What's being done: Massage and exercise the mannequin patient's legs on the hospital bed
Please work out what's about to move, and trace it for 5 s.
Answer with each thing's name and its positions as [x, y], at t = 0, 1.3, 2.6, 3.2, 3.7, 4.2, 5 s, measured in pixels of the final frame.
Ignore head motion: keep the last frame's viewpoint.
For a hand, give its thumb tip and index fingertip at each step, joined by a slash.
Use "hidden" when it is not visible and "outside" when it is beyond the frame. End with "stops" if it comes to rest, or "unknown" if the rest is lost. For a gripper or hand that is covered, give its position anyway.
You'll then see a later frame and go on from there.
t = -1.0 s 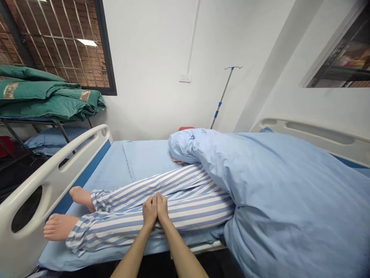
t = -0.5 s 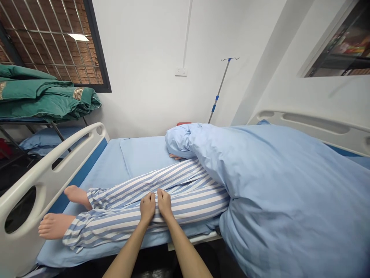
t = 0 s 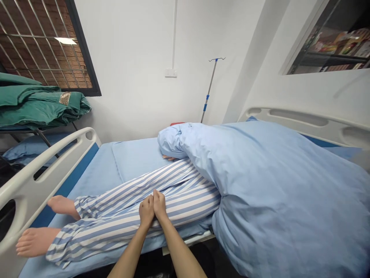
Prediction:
left hand: [152, 195]/[155, 202] [160, 193]/[163, 199] [173, 191]/[175, 198] [172, 191]/[175, 198] [179, 184]/[182, 191] [181, 187]/[184, 193] unknown
right hand: [155, 190]/[154, 198] [164, 188]/[163, 196] [176, 189]/[174, 197] [176, 186]/[175, 194] [183, 183]/[182, 192] [186, 181]/[188, 190] [194, 179]/[194, 187]

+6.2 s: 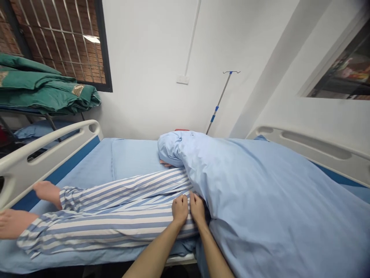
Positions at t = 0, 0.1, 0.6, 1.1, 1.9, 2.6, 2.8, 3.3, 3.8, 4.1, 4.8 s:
left hand: [184, 195]/[188, 203] [184, 195]/[188, 204] [118, 196]/[116, 206] [73, 202]/[70, 213] [72, 206]/[76, 210] [65, 199]/[63, 210] [65, 201]/[66, 210] [77, 206]/[81, 211] [80, 200]/[85, 206] [84, 196]/[87, 205] [87, 201]/[92, 207]
right hand: [191, 191]/[188, 199] [193, 192]/[190, 200] [192, 195]/[190, 202] [191, 195]/[189, 200] [66, 203]/[67, 215] [72, 202]/[67, 214] [74, 201]/[69, 213] [74, 200]/[70, 210] [81, 200]/[76, 211] [87, 197]/[82, 208] [88, 201]/[84, 211]

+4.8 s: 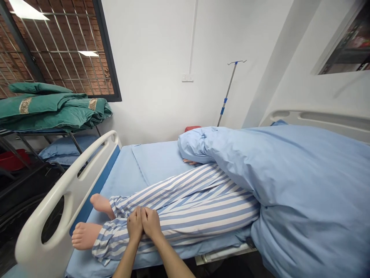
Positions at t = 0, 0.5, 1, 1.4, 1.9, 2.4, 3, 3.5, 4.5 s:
left hand: [140, 207]/[144, 211] [143, 201]/[145, 210] [148, 205]/[151, 211] [150, 205]/[153, 212] [157, 199]/[158, 208] [159, 203]/[162, 210] [164, 198]/[165, 208] [168, 201]/[170, 209] [174, 196]/[175, 205]
right hand: [144, 206]/[141, 216] [149, 203]/[145, 214] [151, 200]/[148, 211] [155, 204]/[152, 214] [161, 199]/[158, 209] [159, 200]/[158, 208] [169, 198]/[165, 207] [171, 196]/[168, 206] [178, 196]/[175, 205]

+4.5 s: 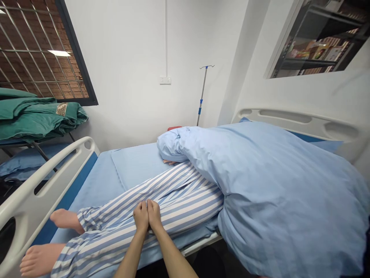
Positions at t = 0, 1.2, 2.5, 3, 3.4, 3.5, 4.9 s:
left hand: [145, 200]/[147, 209] [157, 198]/[159, 206] [166, 199]/[169, 206] [167, 200]/[171, 206] [173, 195]/[176, 203] [174, 193]/[177, 202] [182, 193]/[185, 200]
right hand: [149, 200]/[147, 208] [160, 196]/[157, 204] [170, 192]/[170, 201] [171, 193]/[170, 203] [176, 192]/[174, 201] [177, 192]/[174, 200] [186, 189]/[185, 198]

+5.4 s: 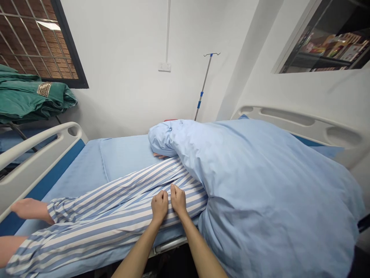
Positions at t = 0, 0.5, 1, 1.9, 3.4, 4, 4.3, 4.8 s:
left hand: [164, 191]/[167, 200] [171, 185]/[174, 193] [173, 188]/[176, 195] [179, 185]/[181, 192] [183, 185]/[186, 189] [116, 192]/[121, 200] [72, 217]/[76, 221] [74, 220]/[79, 222]
right hand: [174, 183]/[171, 191] [177, 182]/[175, 191] [176, 182]/[176, 191] [183, 181]/[182, 189] [190, 179]/[188, 186] [189, 182]/[188, 188] [185, 184]/[186, 191] [159, 188]/[165, 193]

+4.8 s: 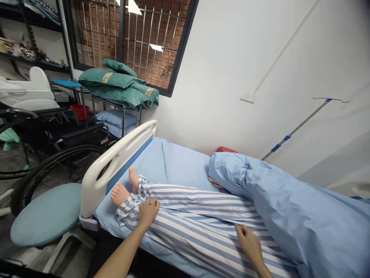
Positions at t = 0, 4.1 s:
mannequin's right leg in striped pajamas: [185, 198] [213, 168]
left hand: [155, 201]/[155, 204] [180, 120]/[182, 121]
right hand: [236, 225]/[242, 236] [189, 148]/[192, 138]

